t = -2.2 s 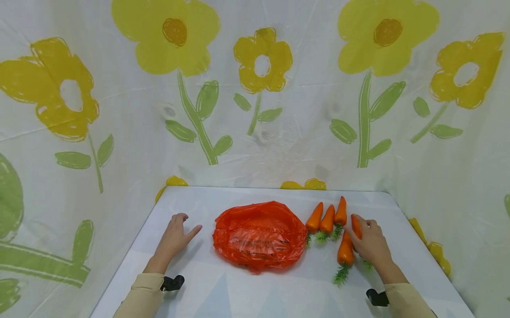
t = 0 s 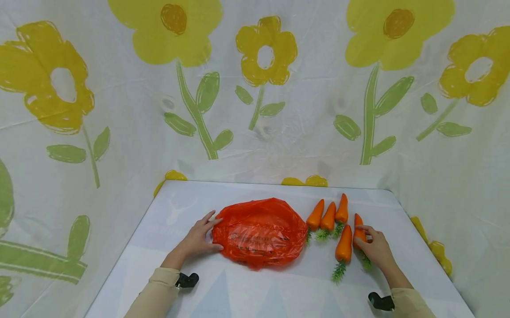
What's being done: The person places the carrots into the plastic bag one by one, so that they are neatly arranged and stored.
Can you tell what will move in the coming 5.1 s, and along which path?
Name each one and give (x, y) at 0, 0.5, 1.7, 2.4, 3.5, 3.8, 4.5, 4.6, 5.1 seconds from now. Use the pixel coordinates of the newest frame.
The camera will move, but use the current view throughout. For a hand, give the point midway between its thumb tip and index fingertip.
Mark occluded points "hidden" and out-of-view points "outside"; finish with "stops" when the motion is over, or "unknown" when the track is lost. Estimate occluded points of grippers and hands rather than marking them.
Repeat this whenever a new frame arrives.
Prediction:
orange toy carrot with green leaves: (360, 232) (361, 232) (358, 227) (352, 225) (344, 224) (341, 224) (334, 223) (334, 223) (329, 224)
right hand: (357, 234) (358, 234) (356, 231) (350, 228) (342, 228) (338, 228) (332, 227) (331, 227) (327, 227)

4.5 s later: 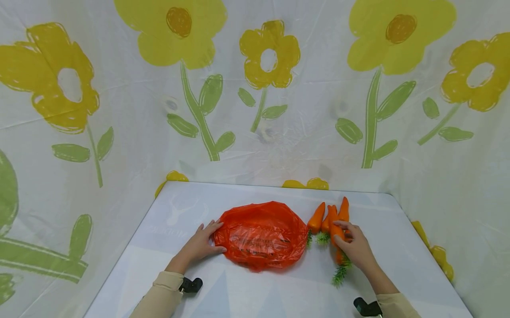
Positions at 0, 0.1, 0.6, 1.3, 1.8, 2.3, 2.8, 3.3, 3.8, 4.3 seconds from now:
orange toy carrot with green leaves: (335, 226) (335, 226) (330, 227) (324, 226) (319, 225) (315, 224) (310, 224) (305, 223) (300, 223) (295, 222)
right hand: (333, 230) (333, 230) (328, 230) (322, 231) (317, 230) (313, 230) (308, 230) (303, 230) (298, 230) (293, 230)

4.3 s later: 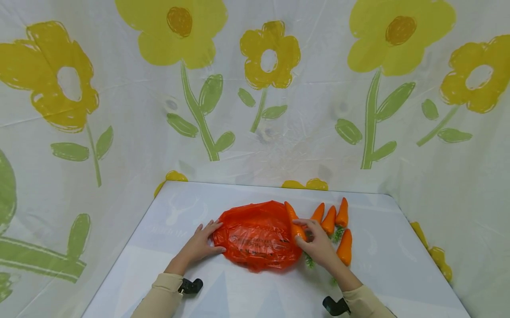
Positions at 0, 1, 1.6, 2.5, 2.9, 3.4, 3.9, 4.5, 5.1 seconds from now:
orange toy carrot with green leaves: (294, 223) (281, 228) (274, 231) (265, 231) (259, 231) (254, 232) (248, 232) (243, 232) (238, 232)
right hand: (292, 231) (279, 235) (272, 238) (262, 237) (256, 237) (251, 238) (244, 239) (238, 237) (232, 235)

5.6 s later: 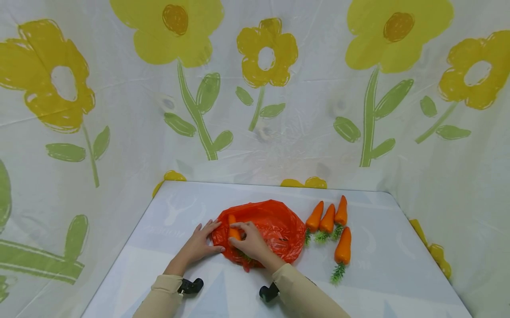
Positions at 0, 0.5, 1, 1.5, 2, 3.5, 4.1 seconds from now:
right hand: (227, 235) (227, 237) (227, 236) (229, 236) (234, 232) (243, 232) (249, 232)

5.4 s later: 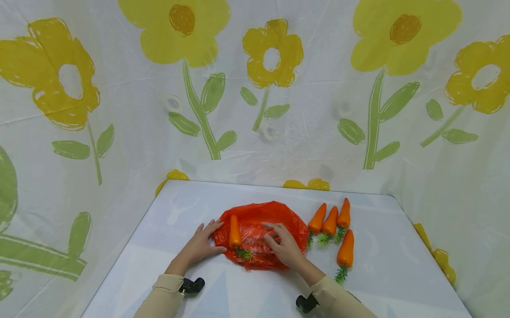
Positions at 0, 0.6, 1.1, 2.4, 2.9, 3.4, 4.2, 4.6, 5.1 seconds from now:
right hand: (262, 231) (267, 231) (272, 230) (284, 231) (291, 231) (297, 230) (307, 230) (312, 231) (321, 233)

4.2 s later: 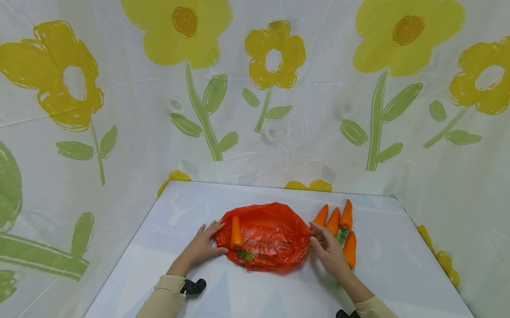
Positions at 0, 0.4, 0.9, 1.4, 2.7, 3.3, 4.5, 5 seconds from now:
right hand: (309, 231) (314, 232) (323, 234) (331, 235) (351, 237) (349, 246) (346, 251) (348, 251)

